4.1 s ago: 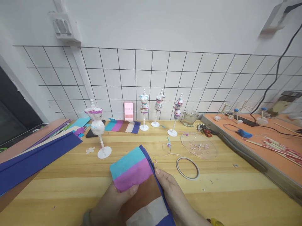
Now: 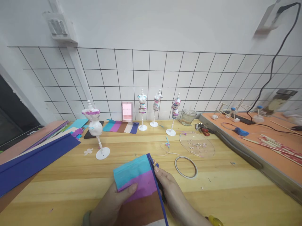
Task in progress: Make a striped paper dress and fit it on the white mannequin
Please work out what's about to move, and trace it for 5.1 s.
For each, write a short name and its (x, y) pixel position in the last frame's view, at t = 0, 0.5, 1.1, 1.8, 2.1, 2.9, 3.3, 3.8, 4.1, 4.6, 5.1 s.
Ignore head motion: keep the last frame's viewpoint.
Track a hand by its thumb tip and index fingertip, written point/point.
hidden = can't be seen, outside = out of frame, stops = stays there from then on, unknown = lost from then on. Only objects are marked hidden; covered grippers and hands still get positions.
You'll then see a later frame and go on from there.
striped paper sheet: (140, 200) (140, 199) (140, 200) (143, 203) (144, 202) (134, 198) (132, 196) (142, 206) (145, 207) (153, 181) (139, 165)
yellow-green thread snips: (158, 180) (158, 180) (158, 180) (156, 172) (157, 172) (165, 159) (158, 161) (156, 161) (158, 165) stops
left hand: (139, 180)/(141, 164) (139, 180)/(141, 165) (139, 181)/(142, 165) (143, 189)/(145, 172) (142, 190)/(145, 172) (133, 178)/(137, 169) (131, 175)/(136, 164) (144, 209)/(152, 189) (144, 209)/(151, 192) (140, 204)/(147, 195) (116, 161)/(118, 156)
right hand: (154, 165)/(148, 179) (155, 166)/(147, 177) (154, 166)/(149, 178) (156, 165)/(150, 177) (157, 164)/(154, 177) (166, 163)/(165, 155) (163, 164)/(160, 154) (160, 157)/(159, 164) (148, 185)/(149, 188) (171, 150)/(173, 158) (166, 154)/(167, 160)

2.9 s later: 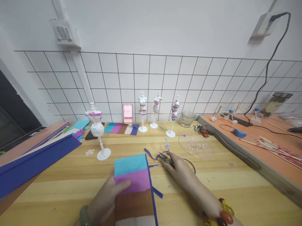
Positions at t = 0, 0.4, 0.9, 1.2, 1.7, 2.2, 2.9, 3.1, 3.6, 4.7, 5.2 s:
striped paper sheet: (134, 197) (133, 195) (143, 204) (145, 206) (153, 181) (140, 165) (138, 165) (137, 165) (136, 164) (134, 200) (137, 215)
yellow-green thread snips: (165, 159) (158, 162) (155, 161) (154, 167) stops
left hand: (134, 177)/(138, 168) (132, 175)/(137, 165) (145, 206)/(152, 188) (144, 207)/(151, 191) (141, 202)/(147, 193) (117, 161)/(119, 156) (112, 159)/(113, 154) (113, 159)/(113, 155) (110, 158)/(112, 155) (120, 163)/(128, 166) (97, 158)/(113, 150)
right hand: (166, 163)/(165, 156) (163, 164)/(160, 154) (160, 157)/(159, 165) (148, 184)/(150, 187) (170, 150)/(172, 158) (165, 155)/(167, 161) (167, 155)/(165, 160) (166, 155)/(165, 160) (165, 156)/(165, 163) (142, 189)/(139, 196) (141, 193)/(136, 175)

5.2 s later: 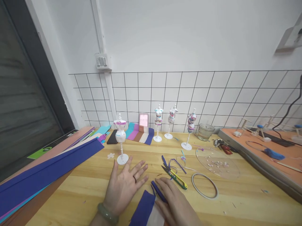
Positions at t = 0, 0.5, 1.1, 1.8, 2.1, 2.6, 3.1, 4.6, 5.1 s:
striped paper sheet: (151, 215) (151, 215) (151, 215) (151, 215) (151, 215) (151, 215) (147, 219) (167, 200) (166, 197)
white mannequin with purple neckline: (121, 136) (121, 136) (121, 136) (121, 136) (121, 136) (121, 136) (123, 136) (153, 155) (150, 154)
left hand: (123, 160)/(133, 155) (139, 174)/(159, 174) (121, 160)/(130, 156) (111, 160)/(119, 157) (110, 160)/(117, 157) (120, 154)/(116, 150) (128, 150)/(126, 147) (149, 163)/(154, 167) (146, 161)/(151, 163)
right hand: (159, 201)/(154, 182) (151, 205)/(148, 200) (176, 169)/(178, 182) (177, 187)/(173, 194) (181, 198)/(173, 199) (173, 187)/(172, 194) (159, 216)/(158, 220) (173, 175)/(175, 185) (172, 186)/(171, 183)

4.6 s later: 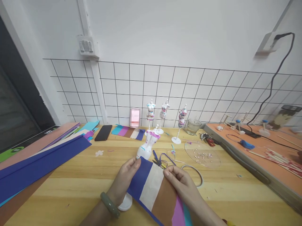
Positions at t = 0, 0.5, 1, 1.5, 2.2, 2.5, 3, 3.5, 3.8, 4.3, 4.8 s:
striped paper sheet: (159, 195) (158, 192) (154, 196) (169, 193) (156, 204) (148, 193) (153, 195) (144, 203) (142, 208) (155, 210) (155, 210)
white mannequin with purple neckline: (145, 151) (142, 150) (146, 160) (186, 208) (165, 177) (137, 145) (147, 154) (135, 146) (126, 144) (117, 150) (122, 149)
left hand: (141, 159)/(146, 163) (138, 157)/(142, 159) (141, 165)/(149, 170) (170, 208)/(152, 220) (155, 177)/(154, 197) (134, 153)/(137, 160) (145, 161)/(147, 171) (133, 152)/(132, 162) (124, 150)/(124, 159) (131, 155)/(129, 156) (131, 156)/(129, 152)
right hand: (165, 170)/(167, 179) (164, 180)/(163, 178) (163, 177)/(162, 179) unknown

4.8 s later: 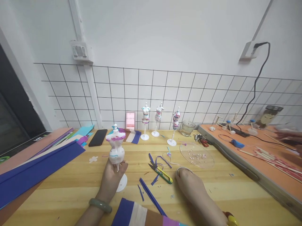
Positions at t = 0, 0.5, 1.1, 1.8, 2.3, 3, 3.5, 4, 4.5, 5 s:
thin white tape roll: (185, 174) (180, 176) (170, 170) (161, 189) (164, 185) (160, 179) (161, 181) (151, 177) (136, 162) (135, 161)
left hand: (126, 161)/(123, 157) (101, 165)/(94, 149) (143, 190)/(147, 181) (145, 177)/(149, 195) (141, 171)/(144, 183) (144, 171)/(146, 186) (144, 179)/(143, 189) (129, 174)/(126, 187) (116, 165)/(114, 175) (114, 163)/(109, 175)
right hand: (180, 175)/(180, 181) (192, 172)/(187, 172) (179, 162)/(175, 157) (163, 174)/(159, 173) (163, 171)/(160, 169) (166, 171)/(164, 169) (164, 175)/(161, 173) (151, 172)/(148, 176) (133, 160)/(135, 163) (132, 160)/(135, 163)

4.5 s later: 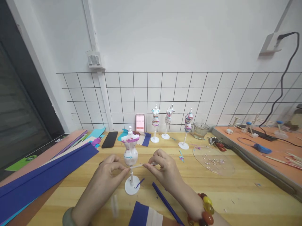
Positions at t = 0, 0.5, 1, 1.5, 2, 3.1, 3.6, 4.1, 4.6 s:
white mannequin with purple neckline: (131, 155) (131, 155) (131, 155) (131, 155) (131, 155) (135, 157) (135, 160) (136, 164) (137, 170)
thin white tape roll: (155, 165) (154, 165) (153, 165) (154, 165) (155, 164) (153, 167) (152, 173) (149, 182) (154, 205)
left hand: (131, 167)/(130, 177) (129, 166)/(125, 177) (129, 164)/(125, 174) (129, 165)/(125, 175) (129, 164)/(127, 173) (131, 166)/(126, 175) (130, 168)/(123, 177) (129, 172)/(127, 179) (130, 174)/(131, 176)
right hand: (147, 163)/(149, 166) (146, 163)/(149, 166) (147, 162)/(148, 165) (146, 162)/(148, 166) (147, 161)/(149, 164) (146, 161)/(150, 165) (145, 163)/(150, 168) (143, 171)/(147, 174) (143, 181)/(145, 183)

